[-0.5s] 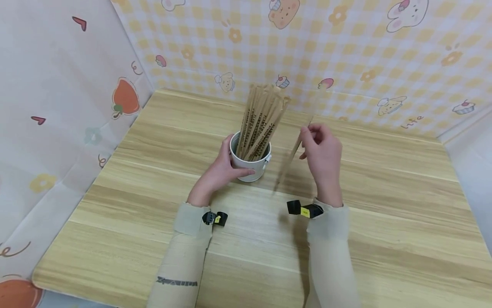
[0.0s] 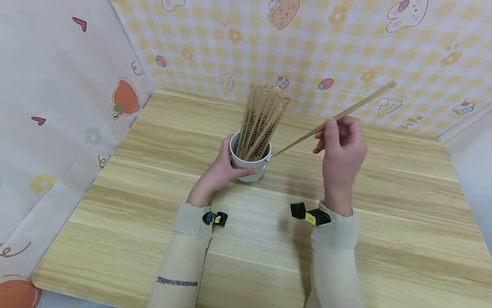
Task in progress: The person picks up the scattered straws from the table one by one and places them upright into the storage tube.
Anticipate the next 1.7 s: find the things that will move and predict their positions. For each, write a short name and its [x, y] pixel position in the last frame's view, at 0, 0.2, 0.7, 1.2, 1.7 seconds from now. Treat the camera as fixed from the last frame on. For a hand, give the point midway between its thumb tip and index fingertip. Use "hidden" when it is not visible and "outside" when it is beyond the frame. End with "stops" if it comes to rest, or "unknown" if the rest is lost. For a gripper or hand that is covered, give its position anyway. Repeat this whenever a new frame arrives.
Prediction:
brown paper-wrapped straw: [334, 119] [336, 119] [315, 122] [285, 131] [268, 136]
right hand: [326, 121] [326, 119] [309, 122] [282, 130] [264, 140]

